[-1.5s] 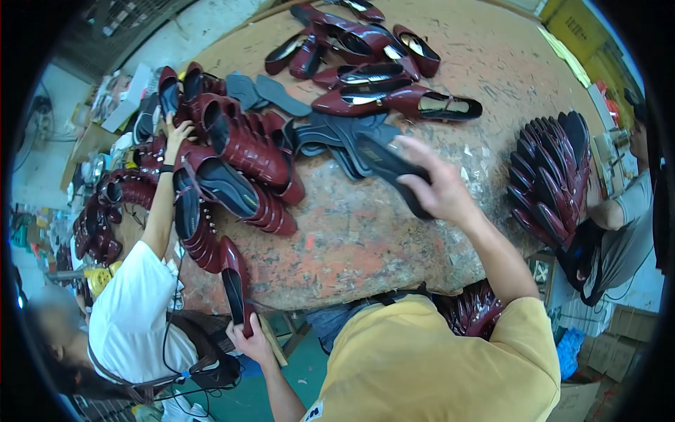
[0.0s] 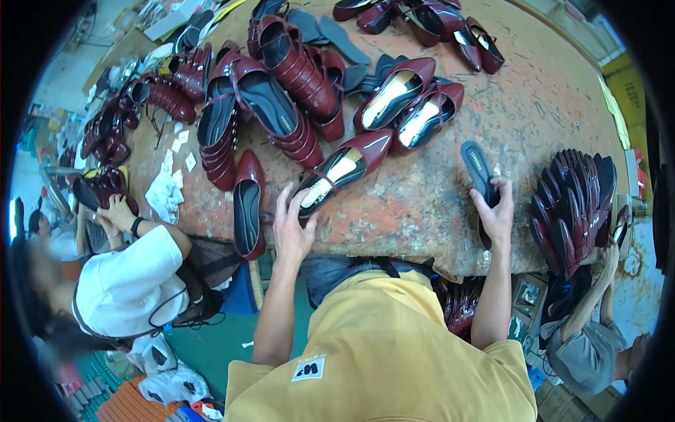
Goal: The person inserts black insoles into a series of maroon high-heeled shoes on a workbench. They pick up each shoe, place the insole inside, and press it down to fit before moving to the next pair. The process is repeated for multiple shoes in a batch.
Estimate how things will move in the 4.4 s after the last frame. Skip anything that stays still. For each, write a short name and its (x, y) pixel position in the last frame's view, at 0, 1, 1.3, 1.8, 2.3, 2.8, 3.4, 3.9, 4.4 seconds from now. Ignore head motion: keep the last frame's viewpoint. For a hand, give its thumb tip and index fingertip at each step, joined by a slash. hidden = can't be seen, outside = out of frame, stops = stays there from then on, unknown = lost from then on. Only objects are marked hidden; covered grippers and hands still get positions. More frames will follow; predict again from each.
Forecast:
maroon patent shoe: (342, 169) (366, 221) (369, 220) (371, 222) (379, 220) (382, 216) (383, 216) (455, 222) (375, 222)
black insole: (483, 188) (360, 218) (361, 220) (368, 220) (383, 215) (379, 216) (385, 216) (365, 214) (348, 212)
left hand: (317, 215)/(305, 191) (328, 244)/(320, 225) (330, 242)/(317, 215) (332, 249)/(327, 225) (352, 247)/(371, 214) (342, 248)/(371, 225) (355, 249)/(380, 217) (439, 239)/(481, 224) (329, 231)/(327, 208)
right hand: (474, 193)/(492, 183) (372, 229)/(359, 218) (360, 228)/(353, 223) (365, 231)/(352, 212) (406, 217)/(409, 205) (399, 235)/(399, 190) (401, 233)/(402, 185) (421, 243)/(403, 196) (336, 246)/(321, 214)

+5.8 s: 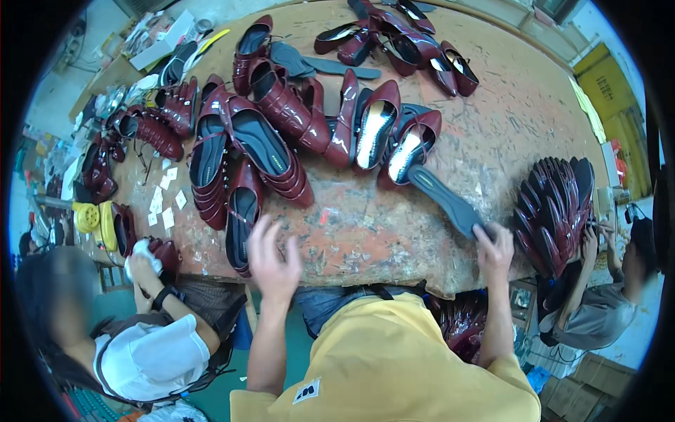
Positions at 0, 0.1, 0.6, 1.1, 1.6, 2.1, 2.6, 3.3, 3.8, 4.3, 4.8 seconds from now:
maroon patent shoe: (412, 148) (412, 148) (409, 157) (372, 242) (368, 247) (364, 248) (375, 243) (373, 239) (382, 238) (443, 223) (363, 245)
black insole: (447, 200) (441, 206) (448, 203) (443, 216) (361, 248) (360, 246) (379, 239) (375, 239) (384, 238) (360, 240) (337, 242)
left hand: (287, 238)/(276, 222) (353, 201)/(343, 172) (398, 201)/(388, 185) (370, 277)/(368, 258) (333, 276)/(319, 254) (339, 286)/(321, 267) (352, 279)/(363, 245) (371, 272)/(386, 241) (364, 274)/(384, 242) (427, 249)/(459, 223) (325, 260)/(320, 240)
right hand: (477, 236)/(475, 219) (456, 255)/(467, 239) (442, 209)/(459, 199) (434, 222)/(441, 211) (357, 260)/(345, 252) (351, 265)/(340, 253) (401, 233)/(402, 212) (398, 256)/(390, 209) (399, 251)/(394, 205) (420, 248)/(400, 223) (336, 279)/(311, 249)

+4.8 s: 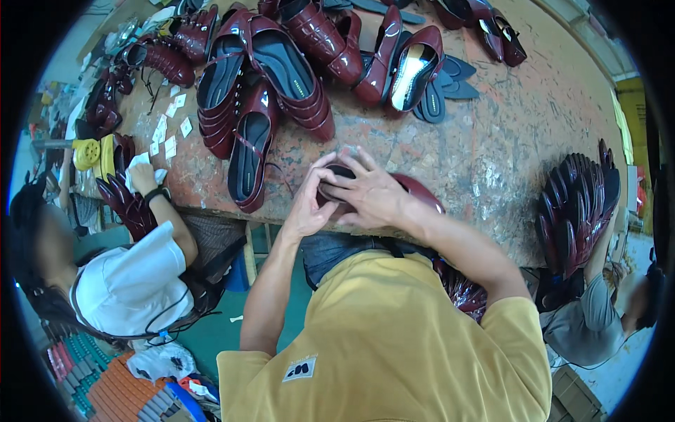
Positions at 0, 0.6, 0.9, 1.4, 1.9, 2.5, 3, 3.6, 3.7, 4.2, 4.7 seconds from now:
maroon patent shoe: (382, 193) (211, 131) (217, 130) (237, 143) (240, 149) stops
maroon patent shoe: (415, 71) (415, 71) (415, 71) (415, 71) (419, 96) (385, 199) (389, 197) (385, 196) (389, 196) (403, 192) (400, 193)
black insole: (353, 185) (213, 146) (216, 145) (235, 156) (238, 164) stops
black insole: (431, 99) (420, 92) (503, 131) (464, 182) (497, 194) (380, 195) (381, 197) (381, 194) (386, 193) (390, 189) (405, 194)
left hand: (338, 203)/(335, 180) (240, 182)/(229, 175) (244, 189)/(241, 181) (245, 203)/(238, 201) (410, 140)/(387, 138) (342, 215)/(337, 186) (341, 218)/(338, 183) (346, 227)/(349, 201) (372, 226)/(384, 195) (359, 220)/(381, 197) (380, 218)/(412, 193)
right hand: (346, 226)/(324, 190) (413, 84)/(431, 65) (489, 142)/(498, 127) (465, 196)/(462, 171) (488, 194)/(505, 184) (386, 204)/(374, 192) (372, 205)/(362, 197) (399, 202)/(395, 171) (399, 203)/(393, 171) (404, 201)/(406, 192) (421, 213)/(433, 156)

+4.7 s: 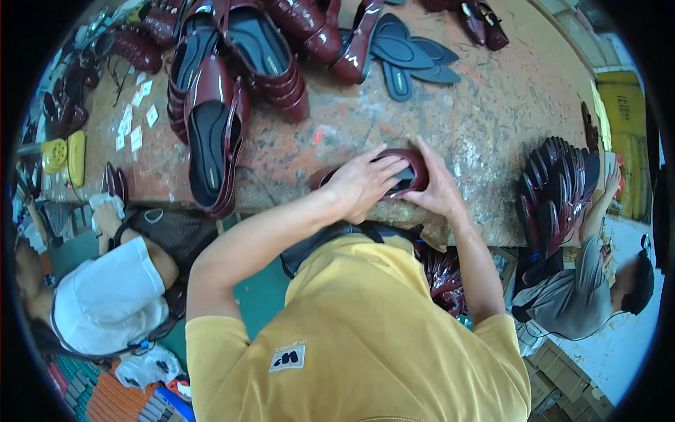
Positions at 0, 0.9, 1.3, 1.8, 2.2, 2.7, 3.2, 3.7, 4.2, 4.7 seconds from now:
maroon patent shoe: (380, 175) (446, 156) (474, 179) (349, 176) (337, 184) (209, 125) (186, 106) (190, 118) stops
black insole: (385, 176) hidden hidden (337, 170) (331, 188) (201, 142) (187, 122) (192, 138) stops
black insole: (395, 72) (395, 72) (395, 72) (395, 72) (395, 72) (433, 117) (507, 82) (385, 62) (385, 93) (483, 53)
black insole: hidden hidden hidden hidden hidden (437, 79) (505, 112) (389, 138) (364, 153) (362, 152)
black insole: hidden hidden hidden hidden hidden (449, 94) (499, 117) (399, 139) (389, 147) (388, 165)
black insole: hidden hidden hidden hidden hidden (458, 108) (496, 125) (390, 151) (376, 173) (368, 191)
left hand: (359, 202)/(392, 175) (426, 178)/(471, 146) (449, 193)/(498, 175) (303, 188)/(305, 162) (282, 215)/(279, 205) (219, 185)/(202, 169) (210, 170)/(195, 156) (424, 124)/(402, 78) (378, 135)/(379, 105) (333, 117)/(362, 109)
right hand: (400, 195)/(413, 137) (425, 187)/(431, 172) (430, 206)/(418, 172) (348, 214)/(325, 174) (372, 89)/(358, 89) (429, 92)/(439, 61) (515, 105)/(516, 90) (418, 110)/(424, 79) (449, 107)/(435, 88) (516, 96)/(514, 73)

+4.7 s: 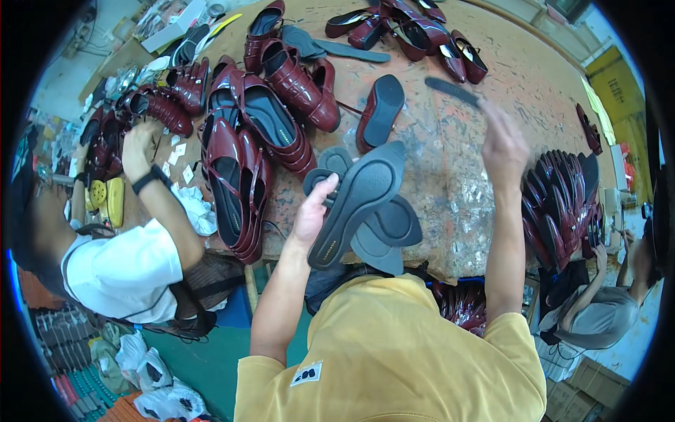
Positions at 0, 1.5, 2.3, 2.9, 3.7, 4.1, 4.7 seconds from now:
black insole: (457, 93) (461, 135) stops
black insole: (358, 203) (390, 239) (393, 227) (421, 134) stops
black insole: (382, 211) (375, 221) (342, 207) (310, 224) (326, 222) (336, 218) (338, 206)
black insole: (367, 234) (380, 245) (351, 232) (310, 255) (332, 250) (337, 248) (341, 235)
left hand: (332, 176)/(357, 167) (364, 209)/(377, 183) (311, 171)/(322, 169) (275, 178)/(287, 167) (307, 179)/(310, 173) (297, 168)/(315, 175) (319, 172)/(318, 169)
right hand: (490, 125)/(483, 104) (407, 221)/(402, 207) (430, 217)/(433, 208) (434, 170)/(444, 146) (350, 225)/(356, 216) (358, 220)/(362, 211) (365, 218)/(368, 212)

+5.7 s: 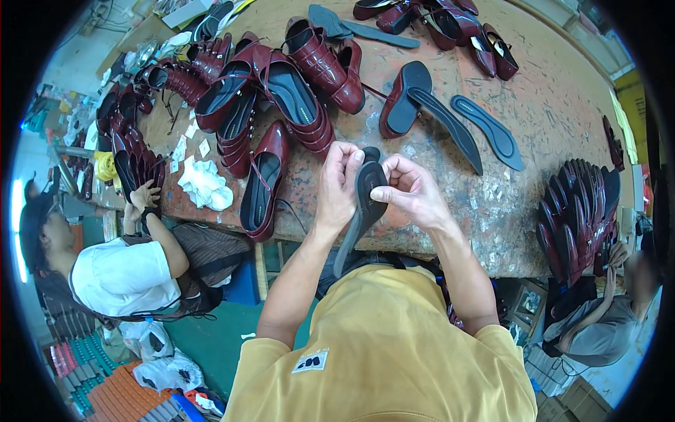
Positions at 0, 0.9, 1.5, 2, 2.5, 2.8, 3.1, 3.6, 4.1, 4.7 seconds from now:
black insole: (449, 124) (449, 124) (449, 124) (449, 124) (449, 124) (449, 124) (449, 124) (449, 124) (449, 124) (436, 109)
black insole: (363, 211) (379, 195) (433, 205) (390, 192) (380, 194) (417, 212) (419, 208) (335, 179) (191, 121) (185, 142)
black insole: (362, 200) (348, 219) (364, 187) (367, 185) stops
left hand: (358, 151)/(359, 155) (364, 185)/(371, 182) (358, 177)/(361, 174) (385, 181)/(390, 169) (377, 194)/(378, 182) (383, 194)/(383, 176) (399, 205)/(402, 190) (304, 204)/(305, 191) (197, 140)/(198, 138) (290, 233)/(364, 192)
right hand: (369, 195)/(379, 181) (385, 181)/(388, 154) (447, 195)/(442, 148) (402, 173)/(405, 146) (393, 164)/(387, 163) (414, 197)/(413, 185) (420, 215)/(430, 197) (490, 171)/(502, 147) (441, 189)/(440, 177) (439, 124)/(453, 113)

